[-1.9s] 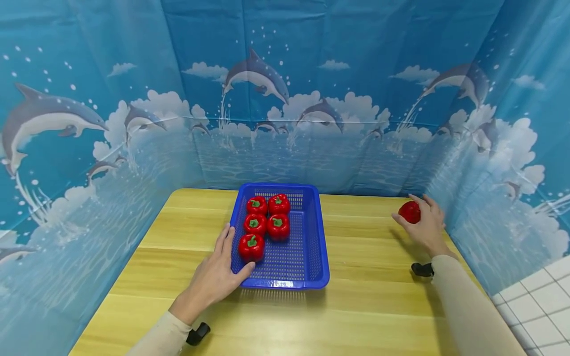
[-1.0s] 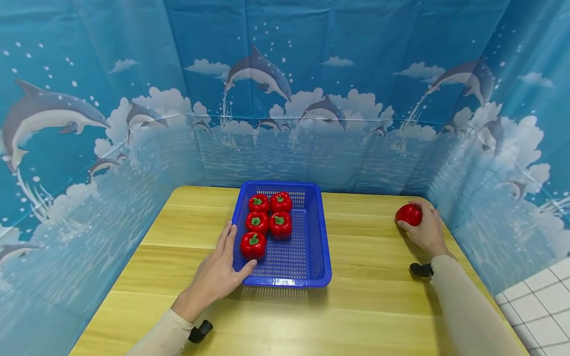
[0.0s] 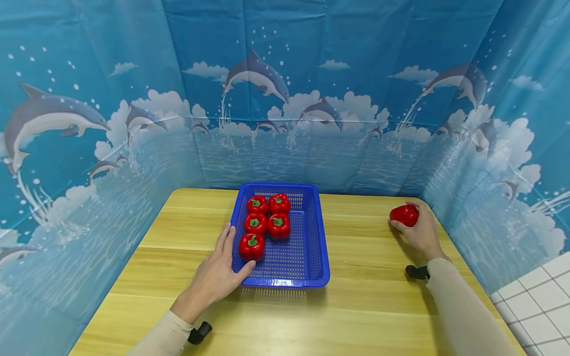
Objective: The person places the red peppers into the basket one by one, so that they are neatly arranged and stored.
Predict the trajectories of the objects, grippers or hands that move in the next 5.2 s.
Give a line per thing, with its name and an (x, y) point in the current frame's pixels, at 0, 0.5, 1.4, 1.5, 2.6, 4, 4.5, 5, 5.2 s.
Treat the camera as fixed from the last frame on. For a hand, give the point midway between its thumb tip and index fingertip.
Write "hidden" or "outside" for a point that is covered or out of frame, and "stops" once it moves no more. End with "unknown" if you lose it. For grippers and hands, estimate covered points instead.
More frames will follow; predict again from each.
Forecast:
red bell pepper: (404, 216) (402, 215) (399, 216) (399, 215) (380, 214) (358, 215) (348, 216) (336, 215) (331, 215)
right hand: (410, 211) (408, 210) (407, 210) (406, 210) (383, 210) (357, 210) (349, 213) (340, 214) (335, 216)

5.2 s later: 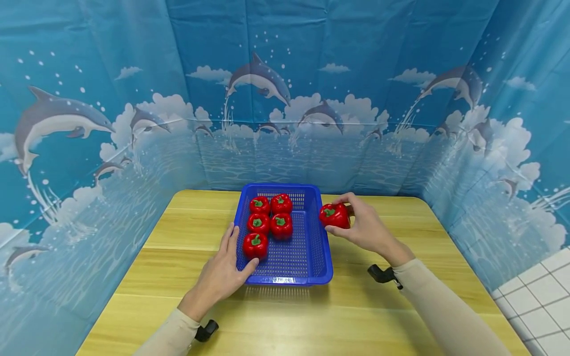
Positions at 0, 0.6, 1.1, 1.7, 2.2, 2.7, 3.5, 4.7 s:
red bell pepper: (335, 217) (316, 217) (300, 221) (285, 229) (282, 237) (280, 243) (280, 246) (284, 254)
right hand: (339, 217) (321, 218) (302, 219) (289, 232) (287, 239) (285, 245) stops

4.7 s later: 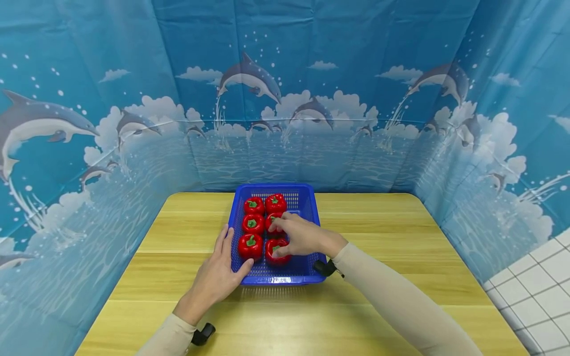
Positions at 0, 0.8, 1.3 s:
right hand: (281, 244) (298, 237) (318, 235)

